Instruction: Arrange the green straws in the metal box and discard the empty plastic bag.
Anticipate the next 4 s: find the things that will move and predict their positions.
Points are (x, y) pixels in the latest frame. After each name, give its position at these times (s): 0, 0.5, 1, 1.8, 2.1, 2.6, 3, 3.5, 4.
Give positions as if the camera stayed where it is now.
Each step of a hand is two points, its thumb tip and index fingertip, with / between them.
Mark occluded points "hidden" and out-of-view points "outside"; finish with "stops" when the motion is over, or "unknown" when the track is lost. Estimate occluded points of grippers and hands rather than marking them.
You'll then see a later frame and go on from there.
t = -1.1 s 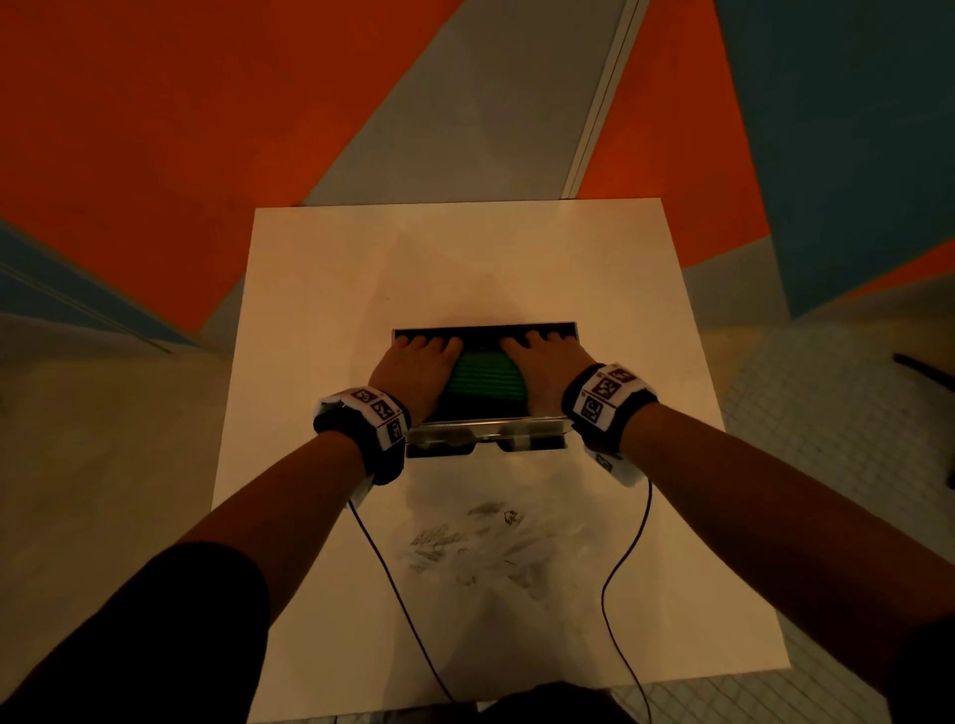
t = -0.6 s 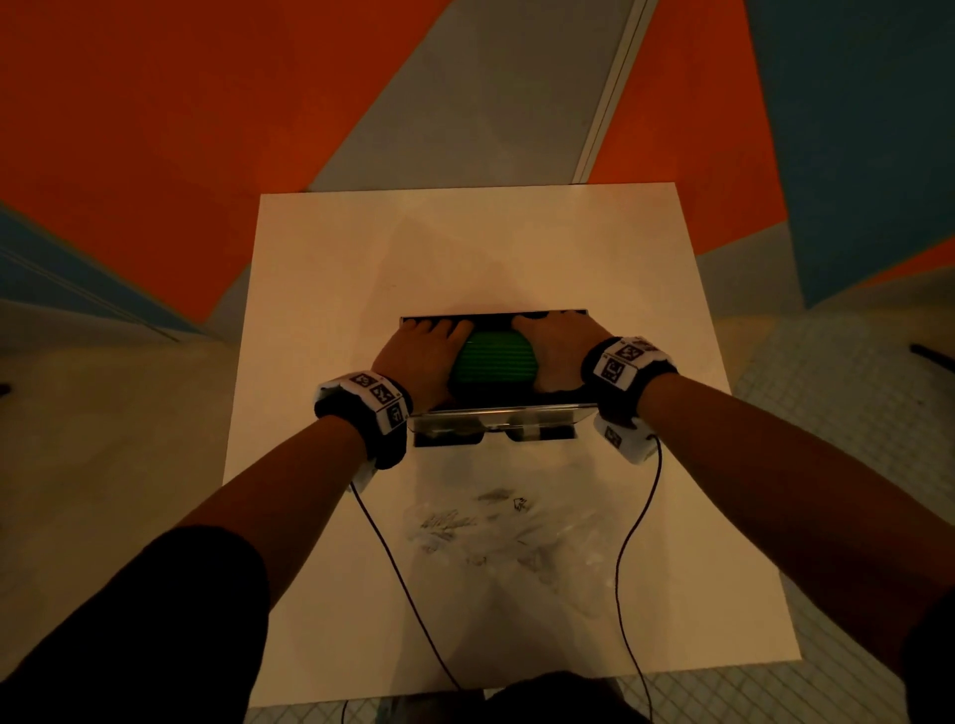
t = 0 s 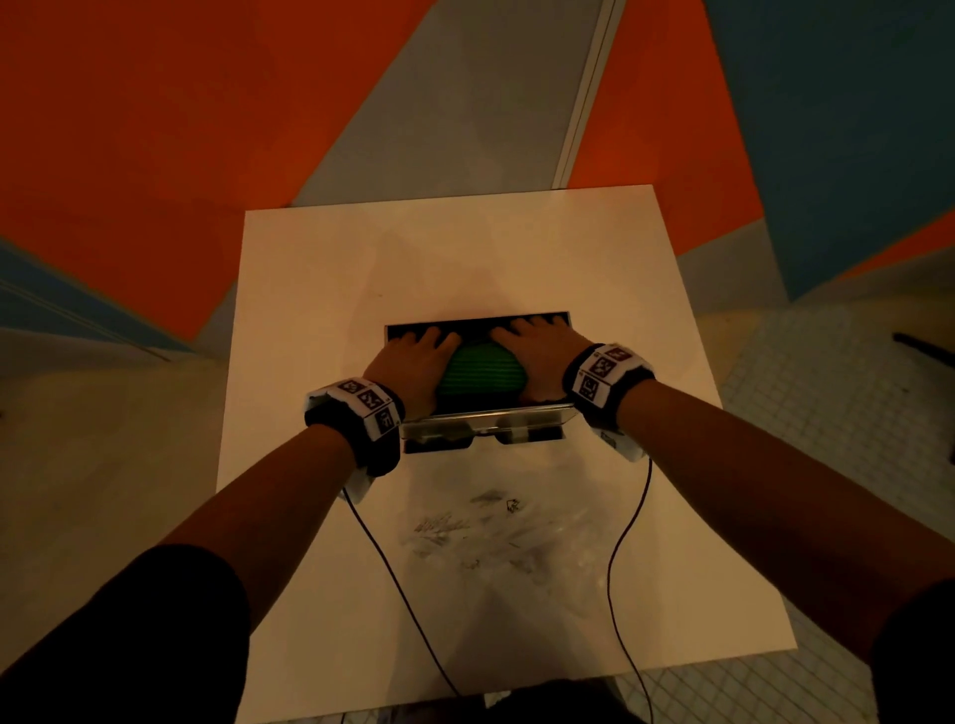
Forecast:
left hand: (439, 401)/(453, 338) (449, 404)/(448, 338) (445, 401)/(443, 339) (434, 397)/(443, 334) (443, 397)/(448, 333) (432, 392)/(435, 365) (443, 402)/(443, 342) (437, 396)/(439, 354) (377, 538)/(422, 512)
right hand: (510, 405)/(491, 334) (535, 389)/(560, 342) (521, 378)/(538, 347) (506, 393)/(498, 341) (505, 387)/(504, 331) (535, 372)/(536, 370) (515, 395)/(506, 343) (512, 386)/(509, 349) (565, 445)/(549, 406)

